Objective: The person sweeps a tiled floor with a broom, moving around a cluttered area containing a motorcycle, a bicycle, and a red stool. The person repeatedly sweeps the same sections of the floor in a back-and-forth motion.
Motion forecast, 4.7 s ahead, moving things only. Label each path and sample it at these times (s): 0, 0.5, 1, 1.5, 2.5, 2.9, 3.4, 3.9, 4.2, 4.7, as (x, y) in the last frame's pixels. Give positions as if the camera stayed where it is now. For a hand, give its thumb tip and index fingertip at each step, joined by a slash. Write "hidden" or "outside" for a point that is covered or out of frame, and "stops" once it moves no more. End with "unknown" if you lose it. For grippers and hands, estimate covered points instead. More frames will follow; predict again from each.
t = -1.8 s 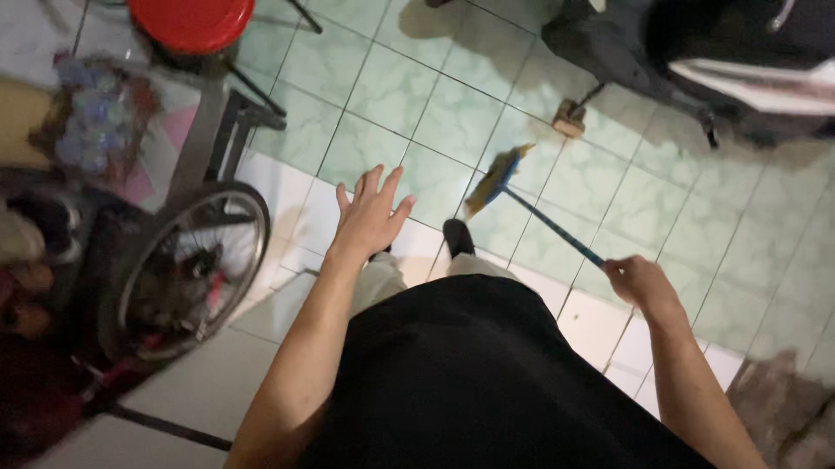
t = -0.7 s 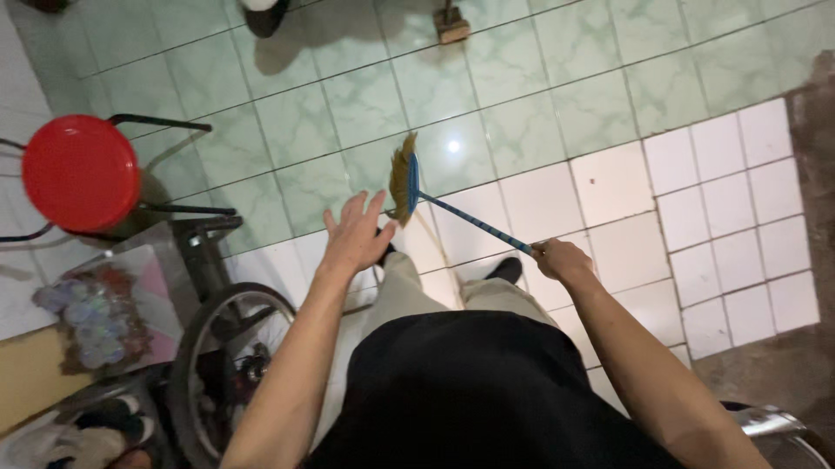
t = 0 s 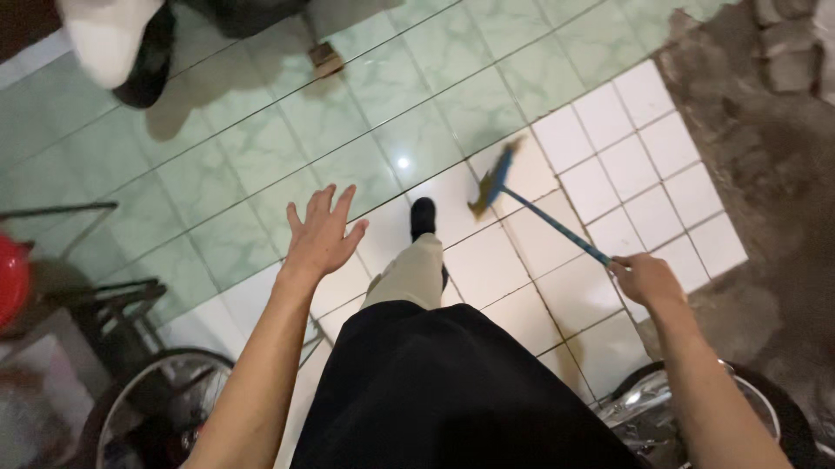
blue-handled broom with yellow bristles: (541, 215) (507, 152) (651, 146) (711, 76) outside outside outside outside outside (769, 121)
left hand: (365, 224)/(350, 188) (490, 153)/(476, 121) (538, 98)/(522, 65) (665, 48)/(647, 13) outside outside outside outside outside (827, 104)/(783, 131)
right hand: (613, 266)/(615, 260) (574, 192)/(573, 188) (743, 190)/(743, 195) (782, 113)/(773, 118) outside outside outside outside outside (797, 38)/(788, 45)

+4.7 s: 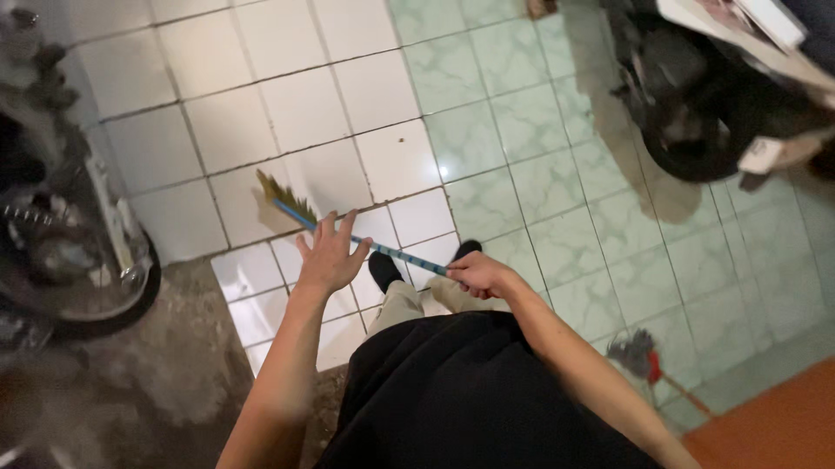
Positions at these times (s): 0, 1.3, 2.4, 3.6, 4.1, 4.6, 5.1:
blue-handled broom with yellow bristles: (372, 246) (308, 57) outside outside outside outside outside
left hand: (369, 244)/(352, 213) (261, 16)/outside outside outside outside outside outside
right hand: (447, 272)/(444, 276) (385, 67)/(393, 79) outside outside outside outside outside

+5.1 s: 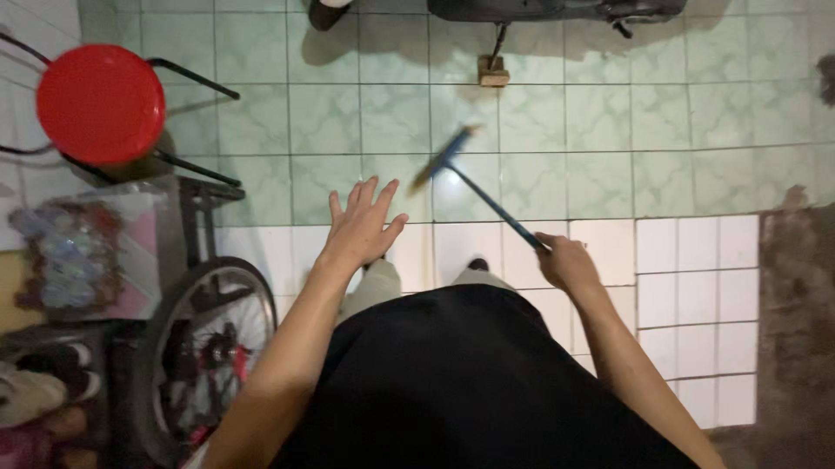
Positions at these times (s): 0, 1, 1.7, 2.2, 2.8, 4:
blue-handled broom with yellow bristles: (483, 195) (517, 235) (345, 199) (535, 231) (445, 232) (656, 216)
left hand: (403, 219)/(391, 181) (334, 231)/(323, 198) (320, 220)/(304, 182) (336, 205)/(327, 160) (472, 246)/(478, 198) (700, 212)/(715, 178)
right hand: (539, 250)/(537, 234) (571, 287)/(577, 290) (409, 229)/(412, 228) (571, 288)/(578, 291) (490, 277)/(486, 266) (685, 287)/(677, 280)

